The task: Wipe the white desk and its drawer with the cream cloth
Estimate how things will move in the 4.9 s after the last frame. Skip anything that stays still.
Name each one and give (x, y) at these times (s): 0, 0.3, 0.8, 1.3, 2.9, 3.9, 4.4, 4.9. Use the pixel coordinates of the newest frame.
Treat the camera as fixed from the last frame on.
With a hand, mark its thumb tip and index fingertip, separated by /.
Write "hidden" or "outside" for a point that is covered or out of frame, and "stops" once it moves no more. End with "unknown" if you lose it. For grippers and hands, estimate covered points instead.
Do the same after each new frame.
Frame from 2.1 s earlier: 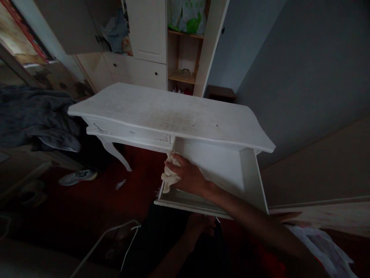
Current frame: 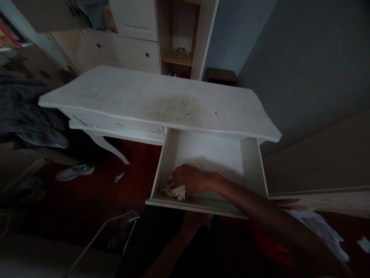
cream cloth: (177, 187) (206, 191) (230, 195) (226, 160) (250, 155) (179, 216) (162, 152) (199, 143)
white desk drawer: (209, 171) (209, 171) (203, 171) (199, 173) hidden hidden (209, 173) (207, 172)
right hand: (184, 191)/(170, 192) (214, 196)/(197, 196) (244, 199)/(227, 195) (229, 170)/(231, 155) (256, 165)/(250, 147) (185, 231)/(172, 208) (169, 157)/(161, 146) (206, 150)/(203, 137)

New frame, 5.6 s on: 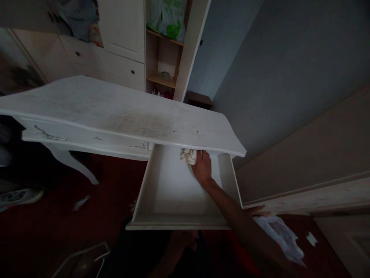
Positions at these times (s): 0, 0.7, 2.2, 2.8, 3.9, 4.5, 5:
cream cloth: (189, 156) (162, 159) (216, 131) (216, 131) (224, 131) stops
white desk drawer: (188, 188) (192, 187) (188, 188) (192, 185) (193, 157) (193, 155) (189, 154)
left hand: (195, 231)/(197, 237) (195, 231)/(197, 238) (187, 228)/(191, 233) (193, 223)/(198, 233) (192, 159)/(195, 166) (192, 149)/(194, 157) (195, 154)/(194, 158)
right hand: (196, 160)/(197, 151) (165, 164)/(155, 153) (218, 137)/(219, 127) (218, 138)/(221, 126) (224, 130)/(224, 126) stops

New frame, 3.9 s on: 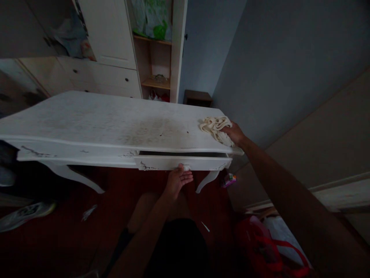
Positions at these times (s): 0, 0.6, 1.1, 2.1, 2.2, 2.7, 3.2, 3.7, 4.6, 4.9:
cream cloth: (217, 129) (216, 129) (214, 129) (216, 162) (215, 166) (199, 164) (173, 164) (144, 164) (192, 166) (217, 165)
left hand: (184, 163)/(187, 171) (184, 152)/(186, 160) (182, 159)/(181, 163) (133, 118)/(133, 123) (133, 118)/(133, 124) (134, 119)/(134, 124) (134, 119)/(135, 124) (135, 121)/(137, 124) stops
right hand: (216, 127)/(216, 123) (215, 129)/(216, 123) (216, 130)/(217, 124) (212, 170)/(217, 158) (211, 173)/(216, 161) (197, 170)/(203, 158) unknown

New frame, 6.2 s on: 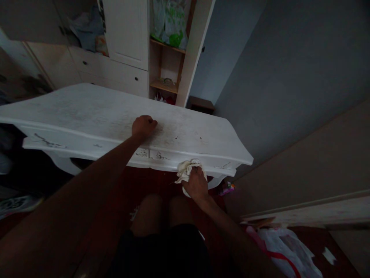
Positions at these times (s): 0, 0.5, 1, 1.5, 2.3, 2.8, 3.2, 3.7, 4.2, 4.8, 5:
cream cloth: (188, 172) (164, 169) (148, 172) (202, 125) (210, 133) stops
right hand: (185, 179)/(189, 171) (161, 178)/(165, 166) (147, 183)/(147, 169) (206, 134)/(203, 123) (234, 129)/(232, 132) (239, 134)/(234, 140) (241, 134)/(235, 139) (240, 134)/(237, 139) (242, 138)/(242, 141) (234, 158)/(231, 166) (215, 164)/(207, 175)

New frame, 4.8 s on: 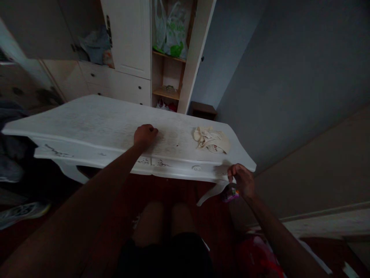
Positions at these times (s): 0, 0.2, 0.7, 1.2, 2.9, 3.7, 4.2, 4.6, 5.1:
cream cloth: (210, 140) (210, 140) (210, 140) (210, 140) (210, 140) (213, 159) (177, 173) (179, 171) (191, 172)
white desk drawer: (195, 168) (195, 168) (196, 168) (196, 178) (198, 207) (199, 207) (202, 208) (200, 206) (197, 205)
left hand: (155, 130)/(154, 132) (155, 130)/(154, 132) (155, 130)/(154, 132) (154, 130)/(153, 131) (186, 124)/(175, 122) (219, 170)/(218, 154) (177, 185)/(179, 168) (184, 184)/(181, 163) (193, 186)/(195, 166)
right hand: (235, 165)/(232, 174) (216, 172)/(209, 183) (196, 166)/(192, 170) (198, 187)/(193, 194) (193, 243)/(182, 247) (190, 249)/(183, 242) (202, 250)/(193, 247) stops

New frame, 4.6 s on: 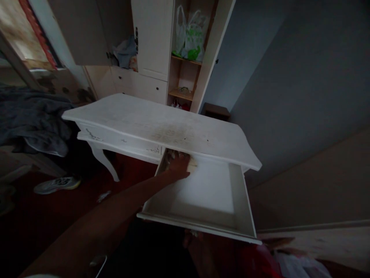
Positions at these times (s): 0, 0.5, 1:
cream cloth: (185, 163) (195, 165) (217, 173)
left hand: (188, 174)/(188, 156) (197, 177)/(200, 160) (220, 186)/(225, 172)

